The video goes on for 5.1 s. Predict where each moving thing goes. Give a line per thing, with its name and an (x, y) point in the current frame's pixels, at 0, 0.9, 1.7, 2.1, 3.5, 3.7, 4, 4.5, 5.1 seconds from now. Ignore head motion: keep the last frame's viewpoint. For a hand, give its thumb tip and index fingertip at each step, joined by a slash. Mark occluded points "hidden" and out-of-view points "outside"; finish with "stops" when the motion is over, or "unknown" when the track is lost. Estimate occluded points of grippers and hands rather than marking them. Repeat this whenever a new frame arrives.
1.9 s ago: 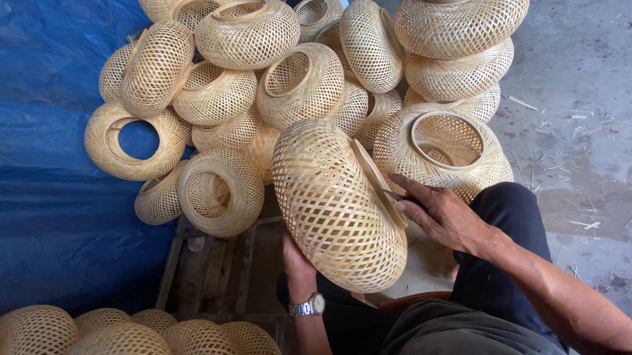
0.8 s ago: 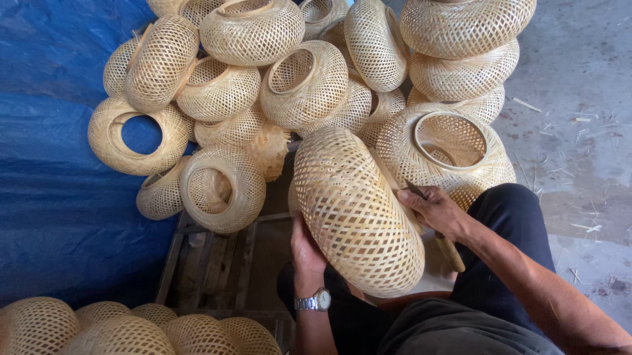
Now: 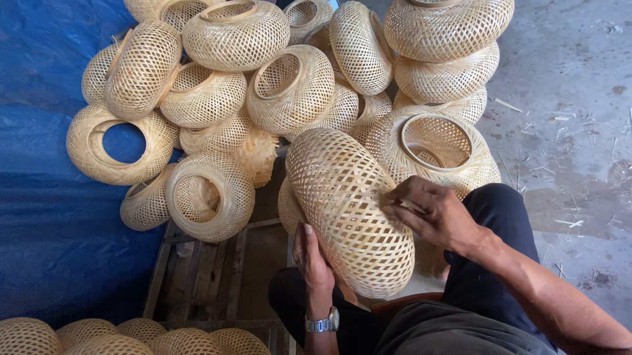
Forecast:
woven bamboo lampshade: (350, 212) (335, 206) (343, 211) (342, 209) (337, 208) (338, 209) (341, 212) (339, 212) (323, 210)
knife with wooden handle: (420, 208) (429, 220) (422, 211) (411, 224) (419, 219) (410, 219) (423, 206) (410, 222) (421, 221)
left hand: (305, 228)/(309, 211) (312, 240)/(303, 218) (302, 238)/(305, 218) (306, 239)/(305, 217) (311, 238)/(304, 218) (310, 237)/(303, 218) (303, 233)/(306, 215) (307, 229)/(304, 211) (322, 232)/(296, 212)
right hand: (394, 217)/(386, 202) (398, 232)/(381, 212) (405, 216)/(401, 204) (381, 235)/(371, 218) (380, 225)/(376, 209) (382, 222)/(375, 206) (395, 206)/(392, 195) (382, 236)/(373, 221) (381, 232)/(373, 214)

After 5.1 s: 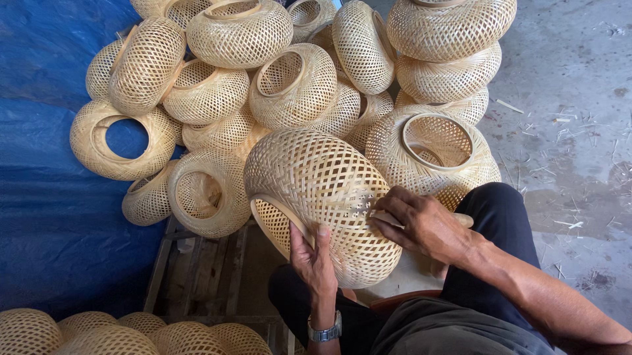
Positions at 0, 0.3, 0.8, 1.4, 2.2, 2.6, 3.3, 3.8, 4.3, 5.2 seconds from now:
woven bamboo lampshade: (324, 208) (324, 206) (326, 209) (319, 208) (336, 210) (333, 208) (336, 208) (337, 211) (335, 209) (342, 212)
knife with wooden handle: (422, 219) (417, 222) (416, 223) (415, 223) (412, 218) (418, 222) (409, 215) (417, 225) (421, 225) (421, 219)
left hand: (323, 229)/(297, 209) (323, 230)/(296, 209) (323, 229)/(299, 209) (328, 228)/(298, 210) (308, 222)/(305, 209) (310, 224)/(304, 208) (305, 221)/(303, 208) (309, 221)/(308, 208) (312, 222)/(306, 205) (296, 220)/(301, 207)
right hand: (382, 230)/(373, 211) (380, 231)/(378, 213) (382, 230)/(377, 212) (372, 235)/(374, 219) (387, 225)/(380, 207) (385, 231)/(378, 215) (383, 221)/(377, 207) (382, 235)/(370, 219) (377, 240)/(374, 224) (396, 225)/(384, 207)

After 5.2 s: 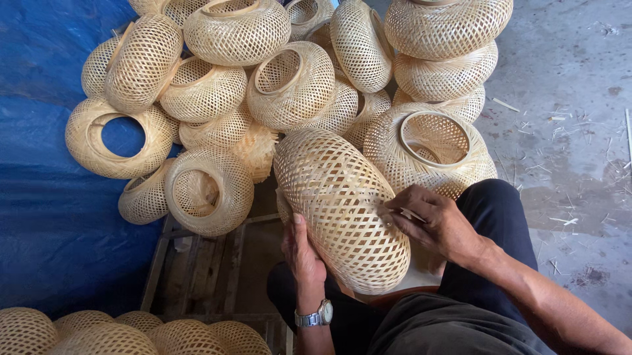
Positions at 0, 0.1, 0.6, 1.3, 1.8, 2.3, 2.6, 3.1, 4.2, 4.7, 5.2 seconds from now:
woven bamboo lampshade: (342, 211) (341, 210) (341, 211) (319, 205) (327, 208) (342, 214) (337, 212) (345, 189) (369, 195) (363, 185) (341, 180)
knife with wooden handle: (420, 219) (419, 218) (416, 217) (446, 227) (443, 219) (458, 220) (445, 216) (459, 199) (465, 244) (484, 227) (480, 223)
left hand: (296, 219)/(300, 207) (295, 218)/(299, 207) (291, 218)/(297, 206) (292, 221)/(292, 207) (293, 217)/(297, 206) (292, 216)/(295, 208) (299, 211)/(300, 200) (329, 191)/(316, 173) (324, 180)/(329, 172) (320, 190)/(319, 179) (319, 195)/(309, 177)
right hand: (395, 224)/(384, 206) (395, 228)/(382, 209) (389, 224)/(377, 203) (377, 234)/(373, 185) (394, 226)/(363, 199) (416, 175)/(409, 158) (409, 183)/(398, 171) (399, 198)/(385, 166) (444, 195)/(429, 192) (428, 214)/(425, 173) (413, 217)/(400, 176)

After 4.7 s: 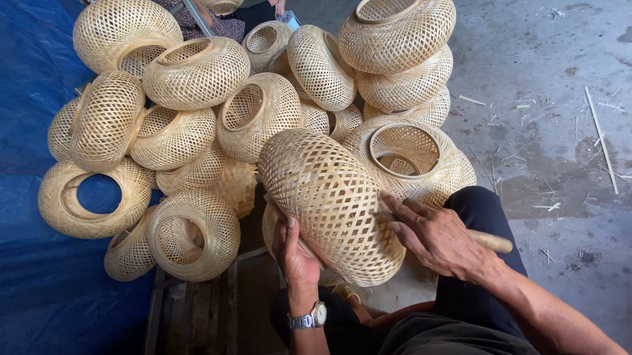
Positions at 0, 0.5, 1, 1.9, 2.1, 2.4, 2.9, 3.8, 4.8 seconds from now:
woven bamboo lampshade: (332, 207) (308, 206) (320, 214) (298, 214) (298, 217) (301, 219) (304, 221) (326, 219) (334, 226)
knife with wooden handle: (446, 231) (442, 227) (418, 228) (431, 224) (430, 226) (426, 227) (396, 254) (394, 221) (428, 242)
left hand: (290, 220)/(289, 209) (289, 227)/(278, 209) (293, 223)/(288, 211) (294, 229)/(278, 215) (291, 231)/(281, 217) (294, 231)/(285, 220) (292, 231)/(284, 223) (289, 233)/(289, 223) (278, 243)/(286, 224)
right hand: (393, 227)/(383, 188) (381, 232)/(360, 194) (374, 246)/(357, 218) (371, 229)/(359, 187) (374, 229)/(352, 202) (369, 227)/(355, 195) (356, 277)/(338, 252) (362, 236)/(358, 209) (375, 212)/(377, 196)

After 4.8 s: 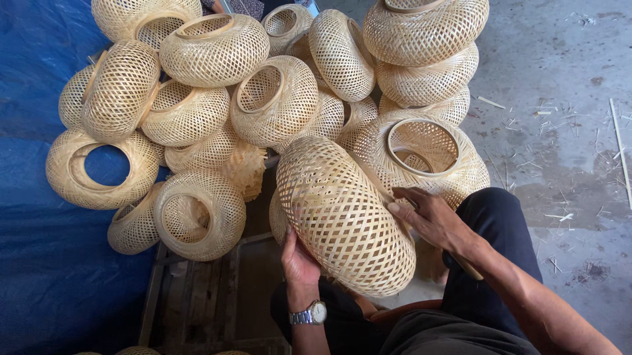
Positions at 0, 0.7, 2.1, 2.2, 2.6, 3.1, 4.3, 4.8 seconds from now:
woven bamboo lampshade: (346, 216) (356, 226) (319, 198) (316, 198) (301, 196) (295, 196) (304, 202) (302, 204)
knife with wooden handle: (442, 242) (442, 245) (426, 235) (424, 236) (435, 228) (438, 225) (420, 228) (418, 234)
left hand: (287, 227)/(296, 209) (298, 241)/(314, 224) (274, 222)/(278, 203) (274, 224)/(274, 206) (278, 229)/(268, 208) (282, 229)/(267, 211) (272, 231)/(266, 210) (281, 231)/(268, 215)
right hand: (391, 206)/(393, 190) (397, 210)/(396, 215) (366, 237)/(356, 193) (361, 234)/(353, 189) (365, 225)/(358, 181) (363, 223)/(352, 185) (355, 229)/(345, 185) (353, 222)/(342, 197)

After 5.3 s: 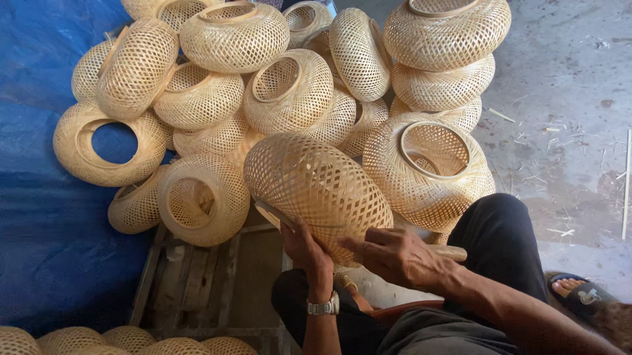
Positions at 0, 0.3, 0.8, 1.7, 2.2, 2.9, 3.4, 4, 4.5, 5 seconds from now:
woven bamboo lampshade: (318, 199) (329, 205) (340, 211) (347, 217) (350, 217) (354, 215) (352, 212) (339, 209) (337, 211) (323, 206)
knife with wooden handle: (407, 251) (421, 209) (403, 212) (411, 203) (438, 240) (429, 208) (419, 199) (440, 245) (448, 224) (453, 215)
left hand: (295, 220)/(284, 210) (283, 220)/(293, 203) (287, 216)/(296, 204) (300, 204)/(309, 195) (295, 208)/(309, 195) (315, 219)/(319, 205) (311, 216)/(317, 203) (301, 203)/(301, 195) (313, 212)/(296, 190) (317, 213)/(291, 188)
right hand: (362, 255)/(345, 235) (390, 200)/(387, 184) (361, 224)/(352, 207) (375, 231)/(357, 214) (401, 207)/(394, 211) (395, 224)/(383, 201) (391, 211)/(382, 187) (402, 217)/(395, 193) (415, 198)/(407, 184) (384, 219)/(381, 173)

